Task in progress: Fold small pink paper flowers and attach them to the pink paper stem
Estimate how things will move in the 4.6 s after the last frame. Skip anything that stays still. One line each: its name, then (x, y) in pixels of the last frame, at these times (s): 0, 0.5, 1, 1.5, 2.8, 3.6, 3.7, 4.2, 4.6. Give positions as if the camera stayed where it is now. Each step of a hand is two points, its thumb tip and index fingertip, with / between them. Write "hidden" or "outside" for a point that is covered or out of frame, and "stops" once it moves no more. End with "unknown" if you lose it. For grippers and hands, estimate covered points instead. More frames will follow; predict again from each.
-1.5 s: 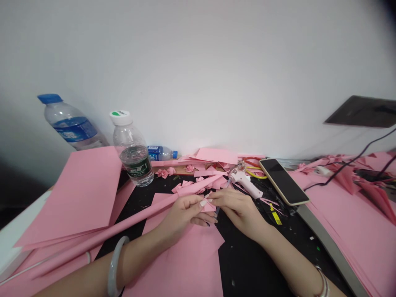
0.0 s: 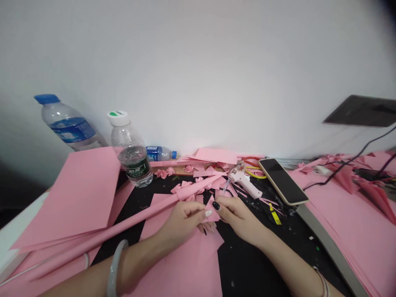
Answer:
small folded pink paper piece: (212, 210) (211, 213) (213, 216) (212, 212) (204, 206) (204, 206) (204, 206) (205, 206) (207, 208)
left hand: (212, 210)/(212, 226) (215, 211)/(214, 227) (215, 216)/(216, 226) (211, 205)/(208, 219) (212, 208)/(211, 201) stops
right hand: (213, 203)/(226, 217) (212, 205)/(224, 220) (213, 208)/(230, 219) (219, 203)/(229, 216) (214, 205)/(218, 210) (212, 203)/(222, 209) (213, 203)/(221, 206) (215, 203)/(226, 215) (215, 203)/(224, 213)

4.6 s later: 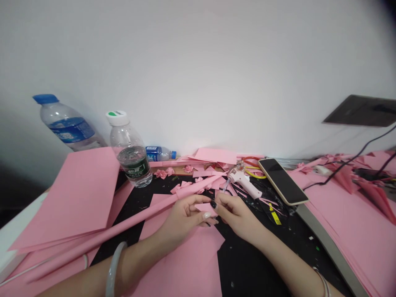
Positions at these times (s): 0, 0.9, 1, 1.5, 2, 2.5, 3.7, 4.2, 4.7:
small folded pink paper piece: (206, 209) (209, 205) (209, 204) (207, 201) (207, 206) (205, 205) (208, 217) (210, 210) (214, 214)
left hand: (213, 213)/(211, 201) (210, 209)/(211, 203) (210, 208)/(211, 202) (208, 202)/(208, 208) (208, 204)/(206, 206) (207, 201)/(207, 202) (218, 223)/(209, 227) (217, 212)/(216, 224) (215, 212)/(216, 222)
right hand: (215, 203)/(224, 213) (218, 200)/(227, 213) (219, 200)/(228, 213) (215, 204)/(217, 217) (217, 203)/(209, 204) (218, 209)/(205, 205) (213, 209)/(223, 223) (215, 202)/(223, 217) (216, 204)/(226, 218)

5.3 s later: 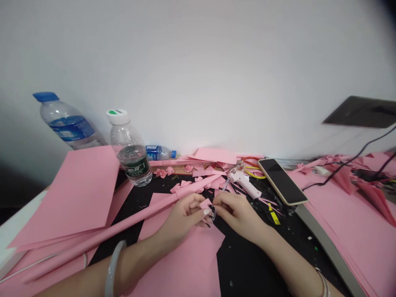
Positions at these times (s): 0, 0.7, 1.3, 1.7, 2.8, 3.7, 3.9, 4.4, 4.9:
left hand: (212, 210)/(208, 205) (205, 200)/(205, 201) (208, 203)/(200, 209) unknown
right hand: (215, 206)/(218, 214) (215, 205)/(208, 199) (213, 206)/(202, 198) (214, 207)/(201, 198) (215, 206)/(204, 199) (216, 203)/(207, 202) (215, 203)/(208, 204) (217, 211)/(204, 203) (217, 211)/(202, 201)

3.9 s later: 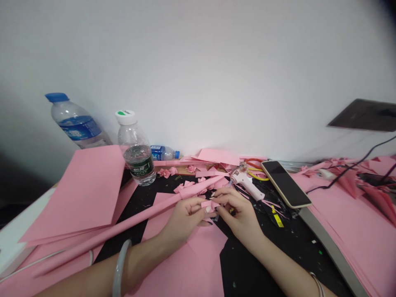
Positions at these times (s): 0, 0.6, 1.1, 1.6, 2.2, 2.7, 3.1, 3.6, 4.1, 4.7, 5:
small folded pink paper piece: (209, 207) (206, 205) (205, 204) (211, 211) (213, 216) (211, 205) (210, 202) (207, 206) (205, 207) stops
left hand: (215, 206)/(215, 204) (207, 199)/(211, 200) (210, 201)/(211, 201) (216, 210)/(213, 209) (220, 215)/(217, 216) (212, 206)/(212, 202) (207, 203)/(209, 197) (204, 209)/(209, 199) (200, 209)/(207, 200) (196, 210)/(203, 200) (195, 210)/(203, 211)
right hand: (219, 204)/(211, 205) (221, 212)/(207, 204) (221, 212)/(206, 202) (220, 204)/(220, 210) (218, 206)/(231, 221) (219, 202)/(213, 197) (216, 204)/(212, 208) (212, 212)/(209, 219) stops

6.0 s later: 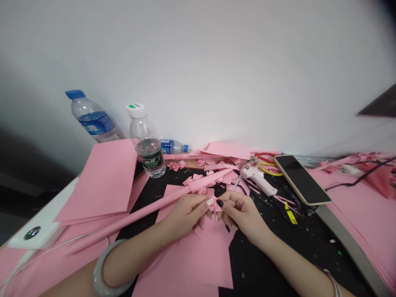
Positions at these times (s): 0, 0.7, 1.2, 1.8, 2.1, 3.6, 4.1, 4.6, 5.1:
left hand: (211, 200)/(210, 219) (217, 204)/(213, 217) (222, 209)/(212, 217) (220, 212)/(211, 222) (216, 206)/(211, 219) (206, 200)/(214, 205) (212, 205)/(217, 214) stops
right hand: (217, 201)/(219, 207) (216, 203)/(219, 206) (216, 203)/(219, 206) (216, 206)/(223, 216) (221, 202)/(225, 213) (224, 203)/(220, 198) (222, 206)/(216, 196) stops

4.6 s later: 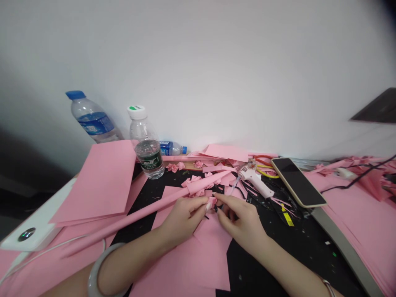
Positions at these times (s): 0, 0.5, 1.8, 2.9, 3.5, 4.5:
small folded pink paper piece: (212, 203) (212, 204) (212, 206) (206, 203) (213, 214) (213, 208)
left hand: (209, 204)/(212, 217) (211, 205)/(214, 218) (216, 207)/(217, 217) (214, 201)/(214, 203) (219, 213)/(216, 220) (211, 205)/(214, 199)
right hand: (221, 208)/(212, 197) (221, 208)/(212, 198) (222, 205)/(213, 202) (222, 213)/(207, 198) (221, 206)/(224, 218) (220, 205)/(225, 219)

